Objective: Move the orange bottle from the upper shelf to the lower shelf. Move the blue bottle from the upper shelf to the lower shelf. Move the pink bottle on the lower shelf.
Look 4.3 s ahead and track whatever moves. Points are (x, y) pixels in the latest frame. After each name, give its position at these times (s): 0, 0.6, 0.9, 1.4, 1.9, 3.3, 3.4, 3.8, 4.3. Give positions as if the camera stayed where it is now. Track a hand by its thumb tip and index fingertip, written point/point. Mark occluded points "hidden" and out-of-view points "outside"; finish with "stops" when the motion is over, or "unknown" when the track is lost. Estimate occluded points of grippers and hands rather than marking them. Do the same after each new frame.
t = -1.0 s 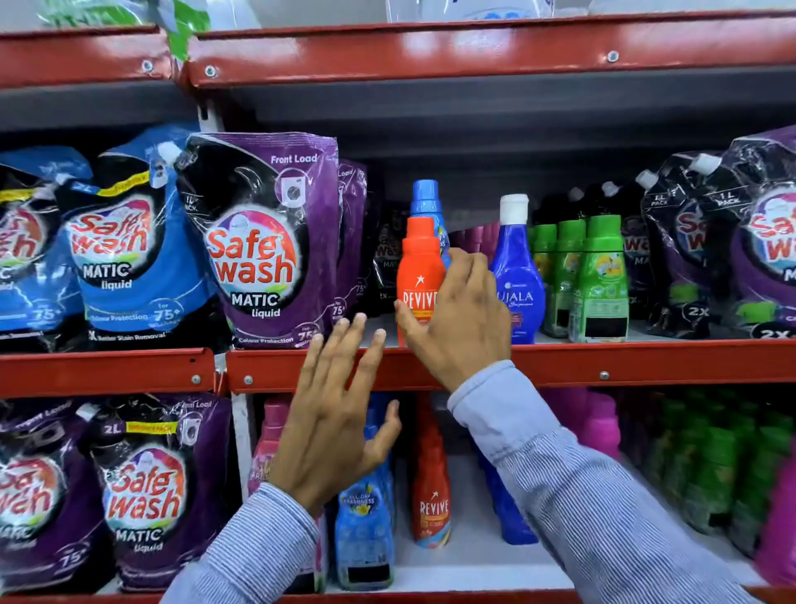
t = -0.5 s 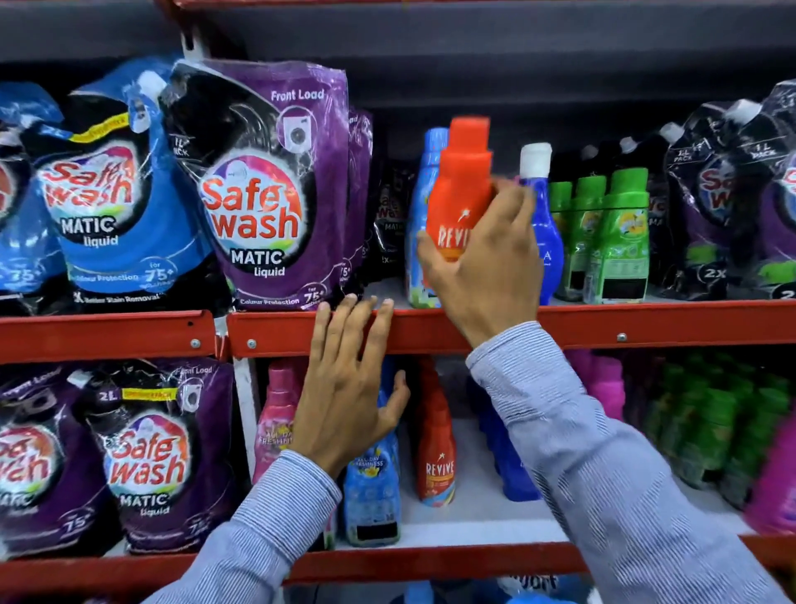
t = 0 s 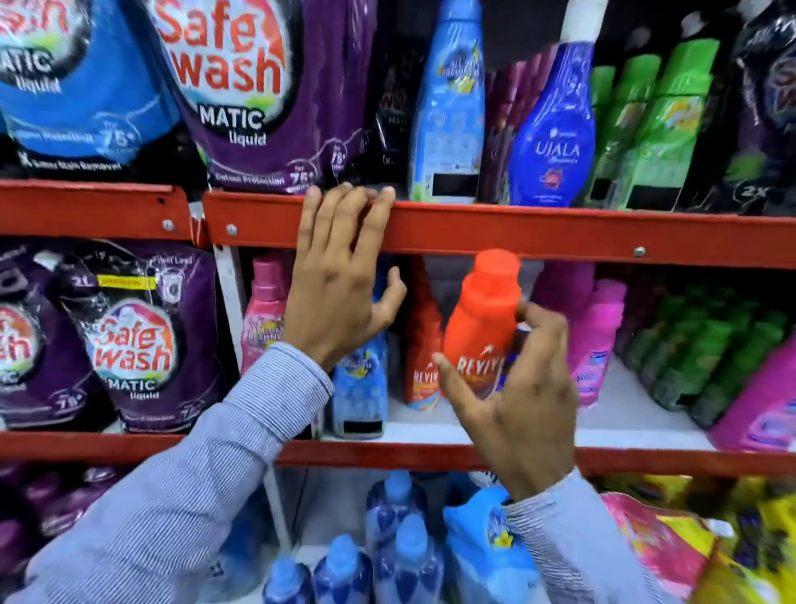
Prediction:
orange Revive bottle: (481, 328) (431, 387) (431, 388) (431, 395) stops
dark blue Ujala bottle with white cap: (556, 122) (556, 122) (556, 122) (556, 122) (559, 116) (530, 377) (527, 381) (527, 385) (527, 387)
left hand: (393, 265)/(380, 187) (384, 266)/(382, 187) (389, 267)/(379, 190) (441, 272)/(432, 187) (478, 261)/(475, 184) (483, 256)/(470, 188) (482, 255)/(469, 189) (486, 257)/(470, 189) (624, 482)/(619, 426)
right hand: (442, 352)/(510, 310) (406, 402)/(451, 375) (407, 403)/(455, 371) (521, 212)/(594, 138) (513, 156)/(609, 97) (503, 405)/(550, 369) (501, 409)/(545, 374) (503, 414)/(549, 375) (680, 413)/(749, 397)

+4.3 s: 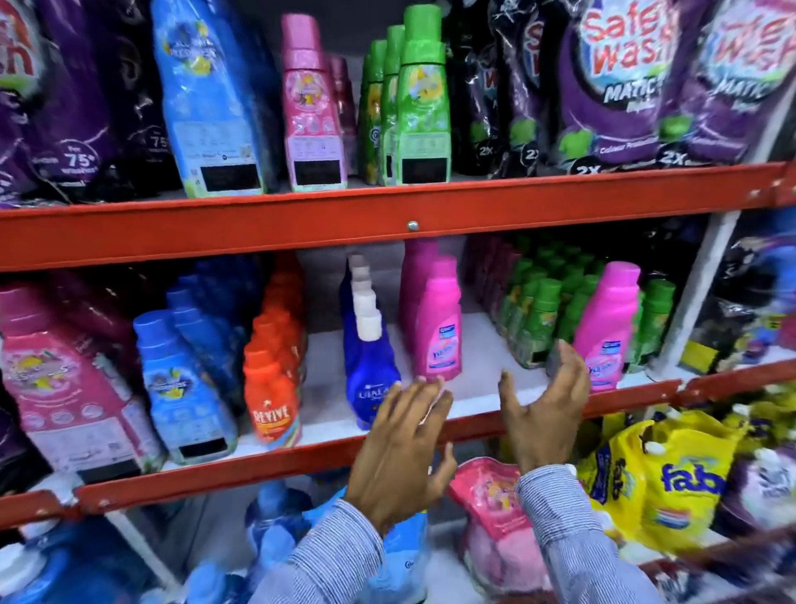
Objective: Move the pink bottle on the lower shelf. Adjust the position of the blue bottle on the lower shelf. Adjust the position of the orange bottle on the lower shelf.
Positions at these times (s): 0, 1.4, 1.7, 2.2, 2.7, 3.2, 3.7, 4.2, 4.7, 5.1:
pink Vanish bottle: (604, 330) (453, 342) stops
left hand: (449, 451)/(448, 397) (410, 471)/(408, 422) (410, 470)/(406, 422) (370, 437)/(344, 393) (365, 438)/(343, 391) (322, 447)/(317, 406) (273, 435)/(244, 401) (266, 434)/(236, 399) (313, 444)/(307, 399) (451, 422)/(428, 385)
right hand: (508, 372)/(561, 347) (431, 385)/(476, 355) (430, 386)/(479, 356) (401, 405)/(403, 372) (409, 406)/(398, 377) (400, 406)/(393, 380) (298, 430)/(289, 395) (301, 433)/(284, 398) (404, 410)/(391, 396) (488, 394)/(488, 368)

